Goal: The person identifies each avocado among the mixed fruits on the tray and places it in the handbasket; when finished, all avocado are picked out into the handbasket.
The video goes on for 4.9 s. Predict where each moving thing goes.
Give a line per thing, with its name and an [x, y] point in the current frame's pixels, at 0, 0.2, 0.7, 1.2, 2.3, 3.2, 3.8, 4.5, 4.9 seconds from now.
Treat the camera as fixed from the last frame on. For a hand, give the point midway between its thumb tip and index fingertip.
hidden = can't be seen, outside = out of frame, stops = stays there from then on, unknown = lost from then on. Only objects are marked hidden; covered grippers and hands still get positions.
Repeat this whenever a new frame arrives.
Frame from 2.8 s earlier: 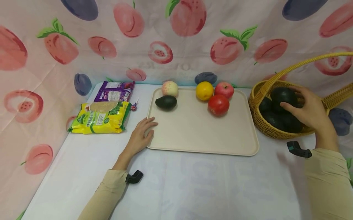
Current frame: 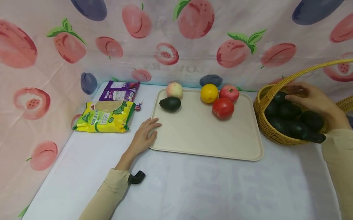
dark green avocado: [170, 104] [170, 104] [170, 104] [170, 104] [170, 104] [170, 104] [170, 104] [173, 108] [181, 107]
right hand: [285, 91] [287, 93] [282, 101] [259, 113] [209, 115] [179, 105] [173, 104] [174, 108] [183, 107]

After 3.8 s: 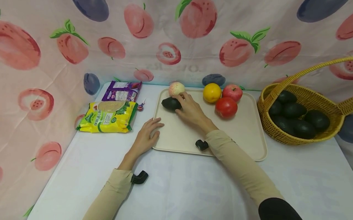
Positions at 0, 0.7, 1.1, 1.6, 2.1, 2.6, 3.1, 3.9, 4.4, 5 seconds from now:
dark green avocado: [173, 104] [175, 108] [183, 107] [192, 107] [204, 108] [232, 101] [274, 91] [312, 94] [318, 100] [320, 105]
left hand: [162, 128] [162, 128] [162, 128] [160, 126] [157, 124] [157, 124] [161, 127] [162, 127] unknown
right hand: [175, 104] [176, 108] [185, 107] [195, 108] [208, 110] [238, 104] [279, 94] [320, 97] [326, 103] [327, 107]

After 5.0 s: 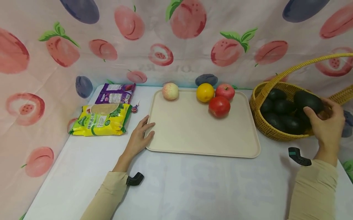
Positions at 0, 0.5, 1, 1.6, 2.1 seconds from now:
dark green avocado: [308, 102] [307, 96] [303, 97] [301, 101] hidden
right hand: [315, 103] [313, 95] [310, 94] [301, 97] unknown

